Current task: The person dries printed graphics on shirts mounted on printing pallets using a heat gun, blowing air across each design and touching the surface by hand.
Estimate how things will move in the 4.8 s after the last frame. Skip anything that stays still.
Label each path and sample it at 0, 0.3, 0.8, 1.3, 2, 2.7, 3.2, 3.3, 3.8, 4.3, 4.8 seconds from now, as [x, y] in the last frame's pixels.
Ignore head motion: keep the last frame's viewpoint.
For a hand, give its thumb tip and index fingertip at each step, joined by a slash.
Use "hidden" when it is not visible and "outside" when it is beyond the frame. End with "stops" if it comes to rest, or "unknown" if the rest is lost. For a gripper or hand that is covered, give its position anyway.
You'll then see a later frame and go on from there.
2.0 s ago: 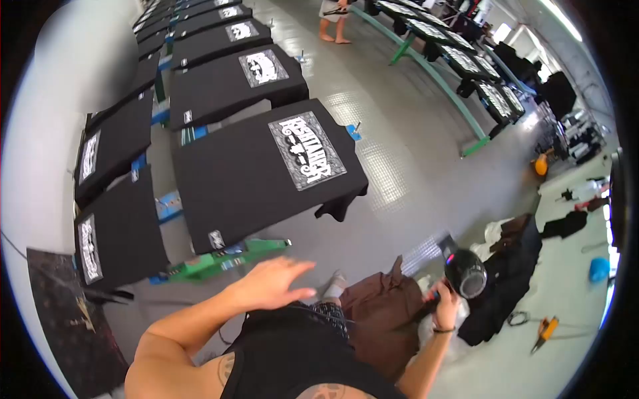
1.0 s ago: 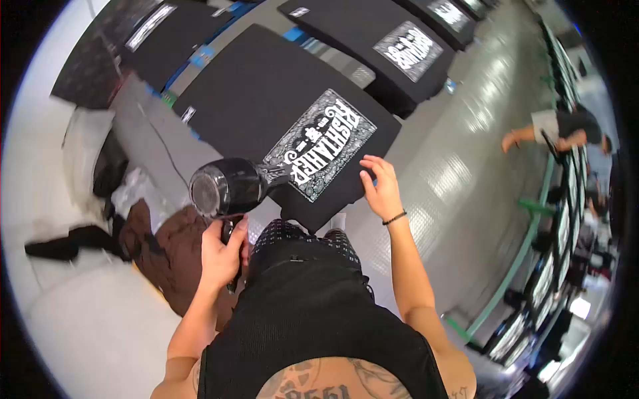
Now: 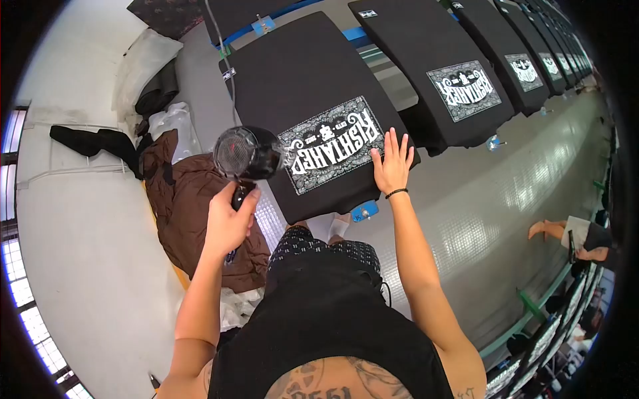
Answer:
black corded hair-dryer-style heat gun: [251, 155] [263, 139] [304, 126] [330, 109] [350, 66] [363, 72] [343, 118] [322, 115] [241, 125] [304, 89] [348, 57]
left hand: [258, 192]/[254, 198] [267, 179]/[262, 186] [296, 162]/[290, 164] [322, 143]/[316, 148] [348, 100]/[338, 111] [357, 109]/[342, 120] [337, 153]/[325, 158] [320, 153]/[311, 161] [238, 162]/[235, 167] [298, 126]/[293, 132] [340, 92]/[326, 104]
right hand: [373, 150]/[389, 133] [373, 149]/[390, 132] [373, 149]/[393, 131] [381, 146]/[392, 128] [392, 138]/[395, 122] [428, 156]/[427, 155] [399, 161]/[401, 148] [389, 159]/[391, 146] [376, 157]/[381, 141] [369, 157]/[374, 141] [361, 150]/[368, 130]

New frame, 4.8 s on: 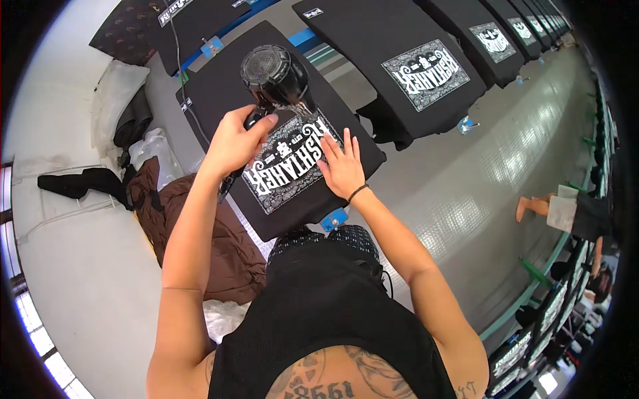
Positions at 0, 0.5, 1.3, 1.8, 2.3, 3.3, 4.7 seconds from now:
black corded hair-dryer-style heat gun: [277, 79] [187, 146] [245, 187] [312, 128] [284, 77] [236, 187] [484, 64]
left hand: [275, 118]/[264, 133] [197, 180]/[196, 190] [250, 225]/[245, 231] [310, 169]/[303, 170] [282, 116]/[271, 127] [243, 227]/[240, 222] [351, 57]/[320, 63]
right hand: [320, 161]/[324, 140] [312, 164]/[319, 136] [336, 164]/[342, 141] [354, 167]/[359, 146] [322, 161]/[329, 135] [305, 209]/[305, 205] [489, 78]/[480, 87]

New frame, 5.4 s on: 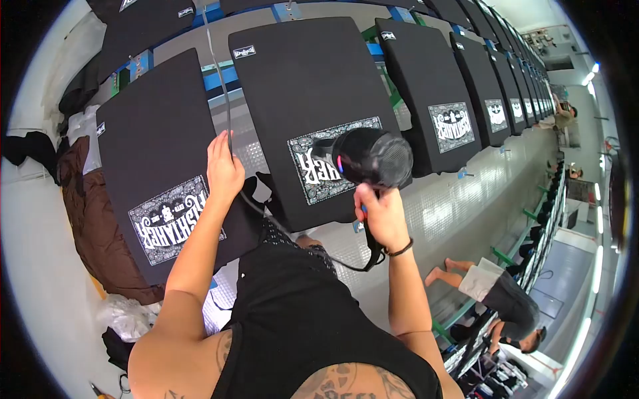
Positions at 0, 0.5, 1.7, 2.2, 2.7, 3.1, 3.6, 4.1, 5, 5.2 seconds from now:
black corded hair-dryer-style heat gun: [367, 158] [378, 187] [380, 216] [364, 146] [383, 165] [393, 188] [379, 148] [385, 150] [382, 138] [386, 126]
left hand: [231, 156]/[230, 131] [236, 167]/[230, 143] [256, 171]/[250, 150] [248, 169]/[246, 141] [240, 127]/[248, 99] [254, 136]/[249, 104] [247, 128]/[249, 102] [245, 130]/[250, 103] [260, 145]/[258, 112] [260, 146]/[259, 111]
right hand: [355, 184]/[355, 195] [367, 215]/[364, 218] [366, 241]/[367, 232] [352, 171]/[354, 186] [375, 188]/[368, 195] [385, 212]/[378, 209] [366, 178]/[369, 193] [372, 176]/[376, 193] [372, 160]/[375, 185] [371, 149]/[373, 158]

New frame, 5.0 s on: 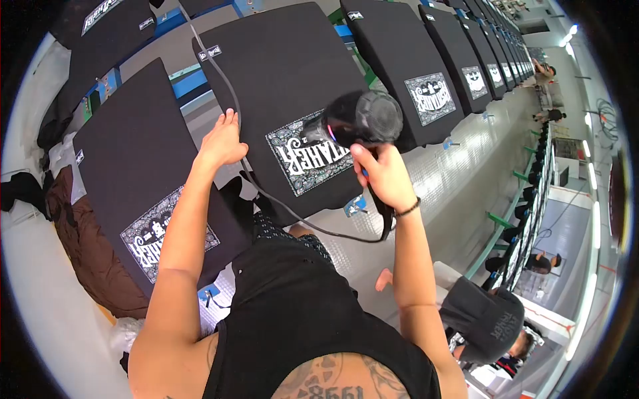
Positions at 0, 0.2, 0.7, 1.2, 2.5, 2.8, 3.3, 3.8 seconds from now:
black corded hair-dryer-style heat gun: [359, 120] [363, 107] [389, 153] [390, 169] [393, 168] [395, 164] [377, 100] [393, 128]
left hand: [238, 145]/[231, 111] [238, 145]/[232, 111] [238, 124]/[223, 93] [206, 81]/[212, 60] [206, 83]/[218, 62] [207, 85]/[218, 62] [205, 82]/[212, 70] [207, 84]/[215, 64]
right hand: [352, 145]/[359, 169] [349, 133]/[354, 141] [379, 179]/[382, 193] [382, 196]/[382, 199] [387, 194]/[387, 205] [384, 188]/[386, 198] [368, 118]/[366, 135] [386, 148]/[387, 164]

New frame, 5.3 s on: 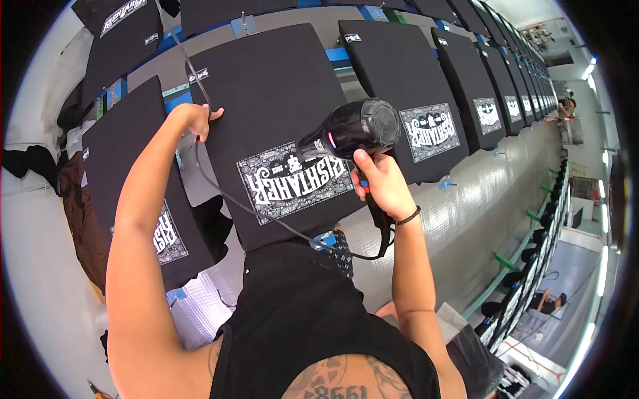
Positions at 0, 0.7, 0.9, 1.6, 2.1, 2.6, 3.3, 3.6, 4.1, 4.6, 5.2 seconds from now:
black corded hair-dryer-style heat gun: [357, 129] [377, 192] [380, 178] [381, 144] [394, 181] [376, 123] [403, 167] [402, 193] [309, 193] [359, 128] [387, 205]
left hand: [197, 143]/[224, 108] [210, 162]/[226, 117] [213, 169]/[227, 123] [218, 162]/[226, 125] [221, 163]/[225, 125] [219, 164]/[227, 124] [224, 167]/[227, 125] [225, 166]/[226, 124] [204, 192]/[213, 143] [212, 180]/[215, 144] [214, 178]/[217, 141]
right hand: [352, 153]/[349, 166] [371, 223]/[374, 229] [372, 206]/[374, 216] [372, 170]/[375, 183] [391, 208]/[391, 214] [368, 146]/[370, 161] [398, 188]/[397, 202] [398, 216]/[397, 229] [310, 223]/[313, 228] [347, 155]/[349, 160] [382, 237]/[379, 225]

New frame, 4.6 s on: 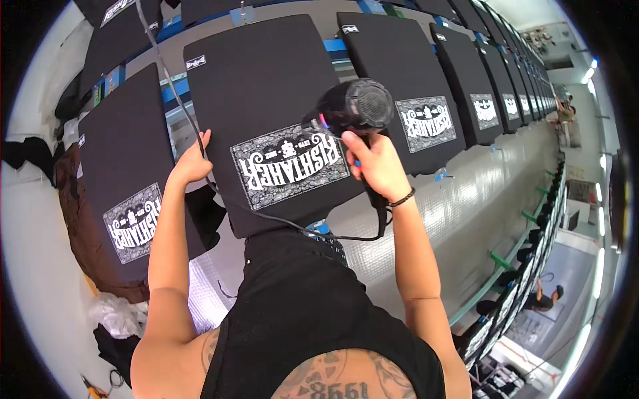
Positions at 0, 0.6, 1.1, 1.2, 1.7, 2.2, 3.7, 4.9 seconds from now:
black corded hair-dryer-style heat gun: [353, 109] [382, 189] [298, 144] [298, 124] [398, 124] [393, 181] [479, 117] [458, 101]
left hand: [205, 164]/[209, 128] [207, 162]/[212, 126] [191, 190]/[196, 152] [193, 187]/[196, 152] [209, 170]/[208, 139] [231, 214]/[215, 184] [367, 126]/[362, 106] [465, 130]/[458, 131]
right hand: [341, 134]/[343, 141] [377, 221]/[374, 210] [299, 170]/[308, 194] [297, 153]/[305, 174] [389, 145]/[387, 158] [393, 208]/[392, 215] [478, 131]/[473, 141] [559, 186]/[560, 184]

